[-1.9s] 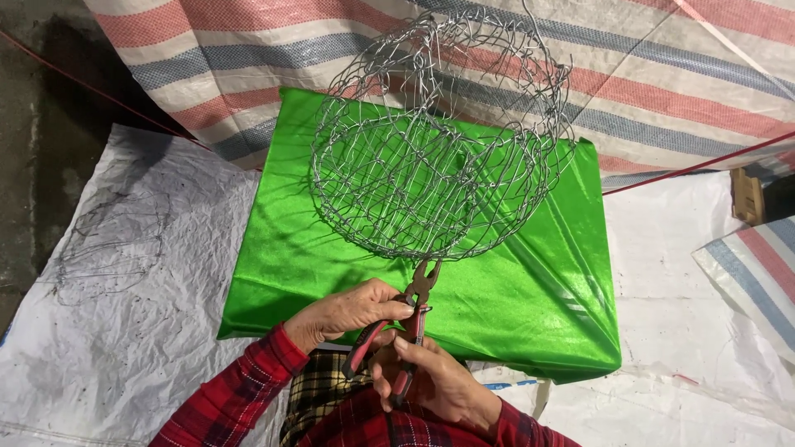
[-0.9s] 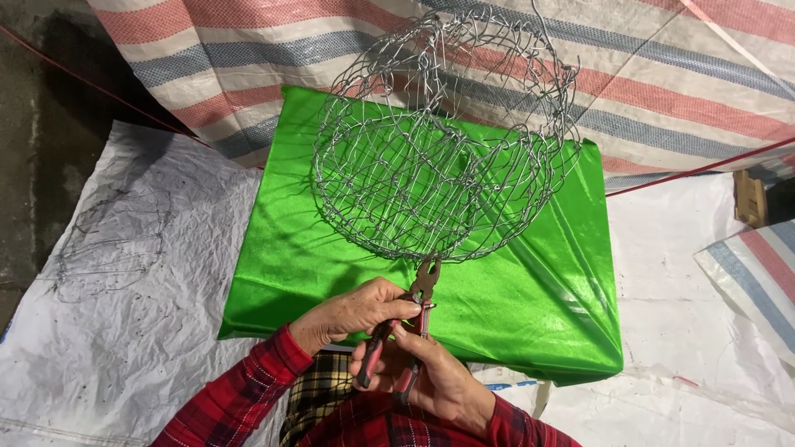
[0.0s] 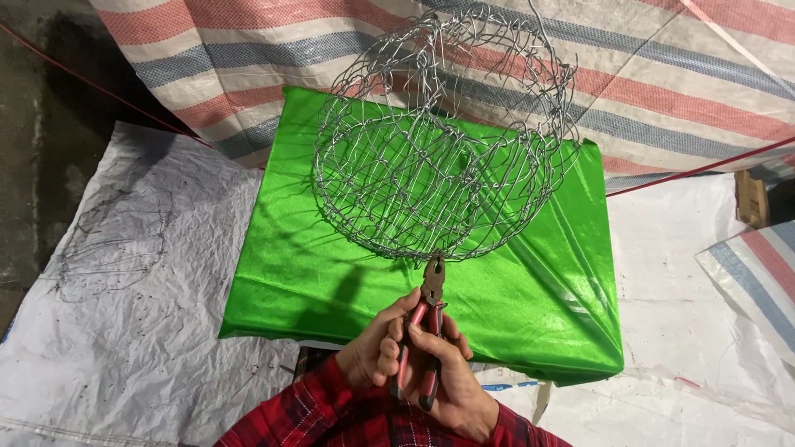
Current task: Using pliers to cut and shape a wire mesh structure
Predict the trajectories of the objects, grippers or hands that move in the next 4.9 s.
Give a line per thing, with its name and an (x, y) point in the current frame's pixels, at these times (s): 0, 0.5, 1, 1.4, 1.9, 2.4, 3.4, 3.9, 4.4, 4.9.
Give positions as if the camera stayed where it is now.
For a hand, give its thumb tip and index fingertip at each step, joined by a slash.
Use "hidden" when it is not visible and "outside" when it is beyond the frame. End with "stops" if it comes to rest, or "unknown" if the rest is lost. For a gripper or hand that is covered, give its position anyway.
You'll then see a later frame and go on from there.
left hand: (420, 289)/(452, 333) (423, 295)/(454, 343) (417, 293)/(441, 339) (417, 291)/(442, 337) (431, 330)/(435, 343) (424, 312)/(430, 334) (426, 345)/(450, 322) (419, 337)/(449, 326) (420, 331)/(447, 332) (422, 323)/(436, 337)
right hand: (409, 324)/(394, 335) (419, 320)/(401, 342) (433, 351)/(384, 357) (434, 381)/(384, 359) (448, 365)/(435, 369) (539, 202)/(566, 163) (518, 187)/(555, 150) stops

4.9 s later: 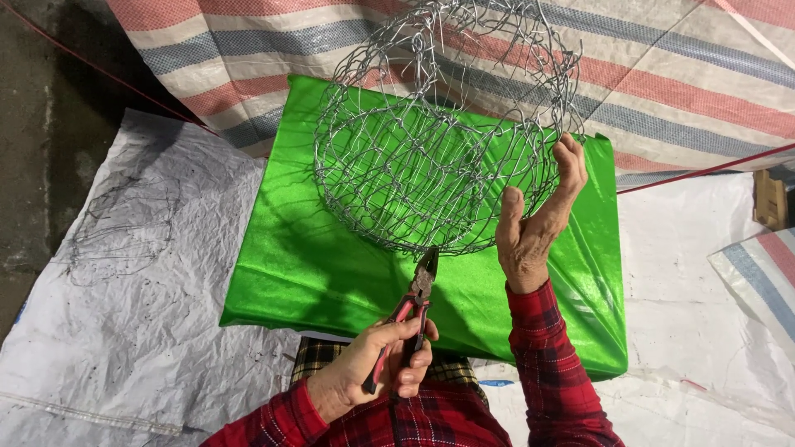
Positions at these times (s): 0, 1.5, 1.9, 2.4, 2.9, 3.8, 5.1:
red and black pliers: (415, 305) (404, 388) (409, 370) (409, 324) (426, 322) (418, 308) (422, 302)
left hand: (419, 323)/(434, 337) (419, 412)/(433, 414) (427, 391)/(435, 390) (425, 341)/(426, 359) (434, 342)/(437, 331) (425, 326)/(437, 330) (420, 311)/(422, 324)
right hand: (519, 185)/(556, 148) (465, 301)/(458, 294) (463, 307)/(456, 301) (455, 294)/(449, 302) (413, 369)/(399, 368) (407, 351)/(397, 362) (398, 338)/(388, 338)

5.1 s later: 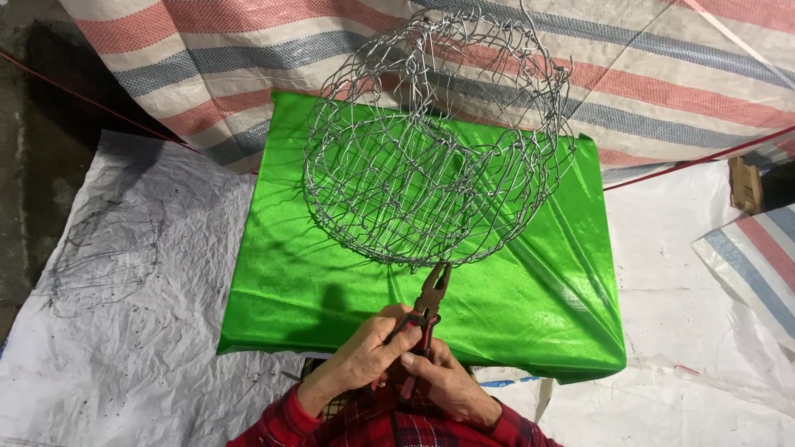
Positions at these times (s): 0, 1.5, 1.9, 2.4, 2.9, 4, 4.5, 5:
red and black pliers: (422, 320) (434, 324) (435, 326) (432, 329) (444, 333) (503, 322) (481, 310) (481, 305)
left hand: (421, 330)/(423, 342) (415, 242)/(396, 242) (417, 242)/(397, 238) (415, 242)/(395, 241) (374, 274)/(376, 274) (416, 270)/(413, 258) (452, 257)/(431, 238) (450, 253)/(437, 250)
right hand: (401, 357)/(391, 358) (422, 345)/(409, 336) (429, 350)/(405, 327) (436, 353)/(407, 343) (440, 355)/(422, 350) (510, 359)/(490, 348) (499, 344)/(474, 331) (494, 339)/(468, 325)

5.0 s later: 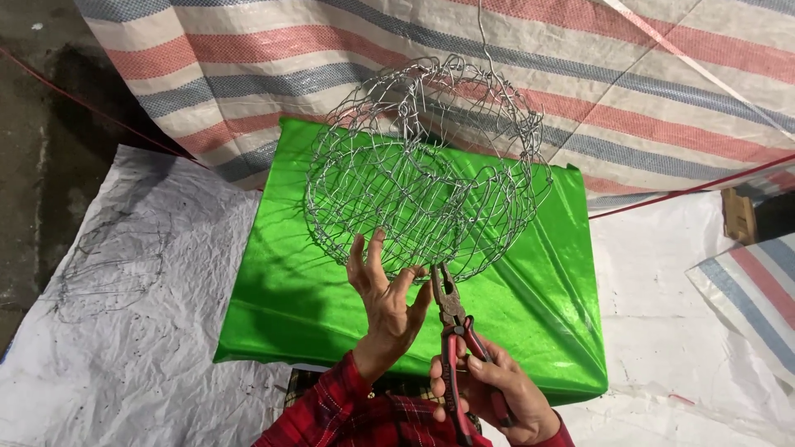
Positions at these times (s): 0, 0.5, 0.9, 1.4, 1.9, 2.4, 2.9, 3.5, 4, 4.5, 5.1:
red and black pliers: (457, 329) (450, 327) (442, 330) (441, 332) (439, 326) (444, 325) (453, 338) (480, 329) (474, 323) (468, 319) (471, 317)
right hand: (467, 362)/(446, 348) (455, 355)/(441, 348) (442, 359)/(424, 345) (437, 358)/(427, 347) (439, 353)/(421, 337) (442, 346)/(430, 339) (460, 370)/(440, 357) (489, 366)/(469, 349) (488, 358)/(462, 334) (479, 348)/(459, 335) (481, 349)/(459, 332)

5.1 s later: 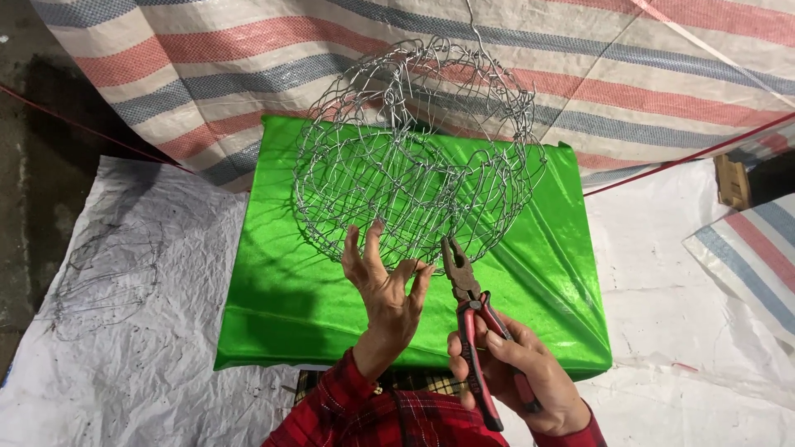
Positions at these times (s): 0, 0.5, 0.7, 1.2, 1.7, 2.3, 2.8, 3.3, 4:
red and black pliers: (471, 305) (471, 305) (470, 306) (501, 327) (501, 317) (535, 243) (517, 238) (545, 208) (521, 226)
wire mesh basket: (417, 158) (417, 158) (418, 159) (414, 164) (414, 164) (418, 162) (418, 162) (424, 126) (365, 138)
left hand: (432, 264)/(425, 276) (428, 263)/(422, 273) (429, 264)/(424, 272) (410, 273)/(405, 268) (342, 243)/(333, 230) (340, 164)/(329, 140) (350, 148)/(338, 161) (327, 127)/(316, 144) (311, 156)/(303, 171)
right hand: (484, 338)/(460, 322) (477, 330)/(463, 327) (474, 330)/(461, 328) (514, 364)/(491, 355) (508, 356)/(486, 340) (524, 256)/(523, 248) (505, 248)/(508, 248) (533, 224)/(538, 216) (515, 242)/(512, 229)

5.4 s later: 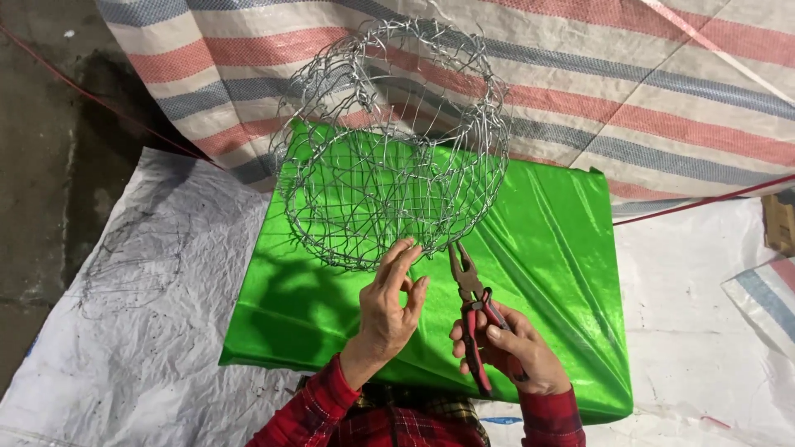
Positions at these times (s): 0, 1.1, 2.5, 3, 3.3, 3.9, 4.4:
red and black pliers: (476, 302) (475, 313) (472, 288) (471, 296) (473, 287) stops
left hand: (423, 276)/(416, 250) (434, 315)/(437, 298) (433, 257)/(433, 239) (431, 257)/(438, 246) (424, 255)/(436, 250) (424, 259)/(432, 257) (420, 258)/(432, 249)
right hand: (486, 330)/(466, 322) (484, 334)/(462, 328) (480, 316)/(462, 308) (487, 319)/(464, 313) (492, 306)/(470, 307) (497, 305)/(474, 306) (496, 299)/(475, 301)

